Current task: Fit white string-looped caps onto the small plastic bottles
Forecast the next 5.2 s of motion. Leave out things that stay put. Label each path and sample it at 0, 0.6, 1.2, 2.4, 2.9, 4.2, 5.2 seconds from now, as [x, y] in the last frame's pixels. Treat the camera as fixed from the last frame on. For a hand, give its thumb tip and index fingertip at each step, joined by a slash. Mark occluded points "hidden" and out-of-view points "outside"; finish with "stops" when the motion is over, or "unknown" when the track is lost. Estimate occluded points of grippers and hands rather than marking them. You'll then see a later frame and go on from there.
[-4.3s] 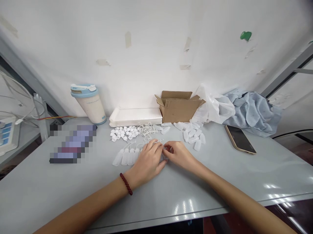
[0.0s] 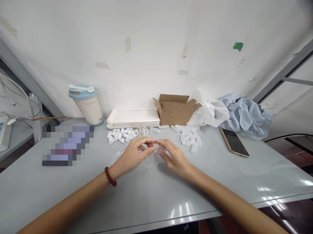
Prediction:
small translucent plastic bottle: [159, 148] [158, 149] [166, 147] [167, 154] stops
white string-looped cap: [154, 146] [154, 147] hidden [164, 146] stops
left hand: [156, 146]/[158, 145] [152, 144]/[153, 138] [167, 151]/[169, 142] [169, 161]/[166, 152] [143, 131]/[147, 131] [153, 131]/[154, 133] [157, 132]/[159, 133]
right hand: [160, 151]/[155, 143] [159, 149]/[156, 144] [165, 141]/[161, 144] [167, 147]/[164, 147] [176, 136]/[172, 135] [166, 136]/[163, 133] [160, 138]/[157, 127]

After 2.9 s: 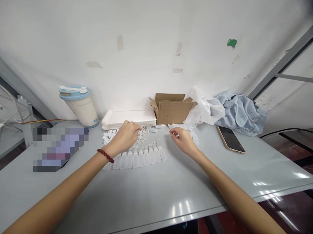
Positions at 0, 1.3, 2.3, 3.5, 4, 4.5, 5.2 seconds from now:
small translucent plastic bottle: hidden [163, 133] [156, 133] [160, 136] [168, 148] [169, 153] [167, 152]
white string-looped cap: hidden [148, 130] [152, 131] [159, 128] hidden hidden hidden
left hand: [139, 131]/[143, 131] [149, 131]/[150, 133] [152, 132]/[154, 133] [160, 142]/[163, 130] [169, 153]/[173, 144] [170, 159]/[169, 151] [168, 157]/[168, 148]
right hand: [173, 135]/[169, 134] [163, 136]/[159, 133] [156, 138]/[152, 127] [161, 134]/[155, 130] [165, 147]/[166, 151] [170, 150]/[168, 151] [167, 150]/[165, 149]

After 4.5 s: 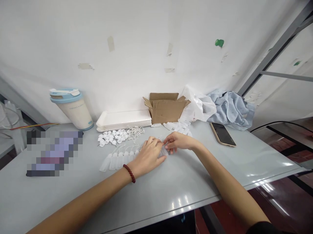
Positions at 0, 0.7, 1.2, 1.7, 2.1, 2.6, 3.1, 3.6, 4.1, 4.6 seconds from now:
left hand: [166, 156]/[164, 149] [164, 155]/[163, 146] [163, 155]/[164, 146] [163, 151]/[162, 141] [137, 131]/[141, 132] [141, 135]/[144, 135] [142, 123]/[144, 127] [141, 125]/[143, 127] [141, 127]/[142, 130] [140, 126]/[141, 129]
right hand: [166, 148]/[163, 149] [162, 148]/[161, 147] [163, 148]/[161, 146] [163, 147]/[161, 145] [165, 133]/[162, 132] [160, 128]/[154, 126] [159, 132]/[156, 128] [157, 132]/[153, 127] [155, 134]/[151, 125] [153, 135]/[150, 124]

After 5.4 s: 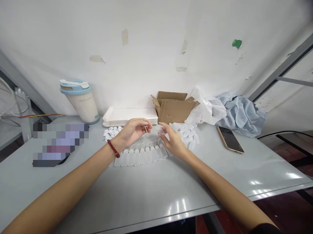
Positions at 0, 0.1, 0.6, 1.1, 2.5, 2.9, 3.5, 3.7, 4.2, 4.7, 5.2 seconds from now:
small translucent plastic bottle: [162, 131] [162, 131] [162, 131] [161, 130] [142, 155] [129, 181] [127, 188] [118, 198] [103, 199] [99, 203] [101, 194]
white string-looped cap: [146, 128] [146, 128] [151, 127] [153, 127] [142, 141] [132, 164] [131, 172] [122, 179] [107, 180] [105, 183] [107, 177]
left hand: [149, 124]/[150, 127] [149, 124]/[151, 128] [152, 126]/[152, 129] [154, 129]/[156, 128] [140, 165]/[143, 148] [129, 185]/[131, 168] [127, 194]/[133, 176] [118, 201]/[125, 184] [100, 203]/[112, 184] [94, 209]/[110, 187] [98, 199]/[111, 180]
right hand: [160, 134]/[158, 123] [161, 134]/[158, 123] [162, 133]/[157, 124] [161, 133]/[157, 123] [146, 154]/[139, 148] [133, 172]/[124, 169] [127, 185]/[116, 182] [121, 206]/[114, 205] [133, 173]/[131, 179] [141, 157]/[142, 166] [142, 156]/[142, 165]

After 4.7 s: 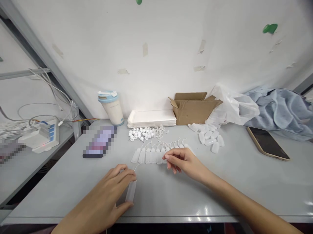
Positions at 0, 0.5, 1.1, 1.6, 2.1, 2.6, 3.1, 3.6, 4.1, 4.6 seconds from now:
small translucent plastic bottle: [131, 192] [132, 185] stops
small translucent plastic bottle: hidden hidden hidden [193, 127] [191, 128] [190, 129] [181, 136] [172, 148] [170, 150] [169, 154]
white string-looped cap: hidden hidden hidden hidden [151, 134] [151, 136] [157, 142] [165, 148] [165, 150] [164, 152]
left hand: [127, 197]/[139, 180] [130, 189]/[139, 174] [151, 160]/[153, 157] [168, 144]/[166, 149] [155, 134]/[152, 135] [154, 138]/[152, 138] [158, 143]/[158, 144] [164, 148]/[166, 149] [165, 150]/[165, 149] [167, 153]/[166, 153]
right hand: [165, 156]/[165, 164] [165, 155]/[165, 163] [190, 129]/[188, 132] [198, 128]/[192, 125] [198, 131]/[191, 127] [198, 132]/[193, 128] [182, 140]/[177, 133] [174, 153]/[168, 146] [173, 155]/[167, 144] [172, 158]/[164, 150]

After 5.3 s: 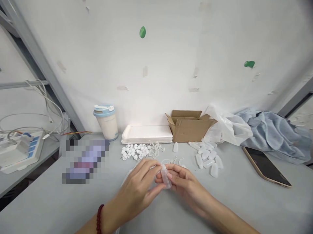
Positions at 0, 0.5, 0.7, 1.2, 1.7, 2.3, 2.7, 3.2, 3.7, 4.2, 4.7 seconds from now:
small translucent plastic bottle: [166, 178] [165, 183] [158, 188] [124, 230] [126, 225] stops
white string-looped cap: [163, 167] [163, 172] [159, 174] [128, 209] [129, 205] stops
small translucent plastic bottle: [176, 148] [176, 148] [176, 148] [176, 148] [176, 148] [176, 148] [178, 148] [179, 149] [184, 147] [169, 162] [168, 163]
white string-looped cap: hidden hidden hidden hidden hidden hidden hidden hidden [150, 147] [146, 155] [147, 157]
left hand: [162, 183]/[165, 172] [160, 189]/[169, 175] [153, 197]/[162, 178] outside/[129, 210] [113, 233]/[133, 207] [136, 177]/[142, 175] [150, 154]/[152, 154] [149, 153]/[151, 156] [150, 149]/[151, 151] [145, 154]/[147, 154] [146, 156]/[147, 157]
right hand: [169, 173]/[163, 170] [167, 179]/[162, 174] [165, 181]/[161, 178] [167, 170]/[167, 175] [171, 165]/[172, 172] [179, 153]/[178, 155] [180, 152]/[173, 150] [180, 152]/[175, 152] [184, 150]/[181, 151] [176, 165]/[173, 168] [176, 166]/[173, 169]

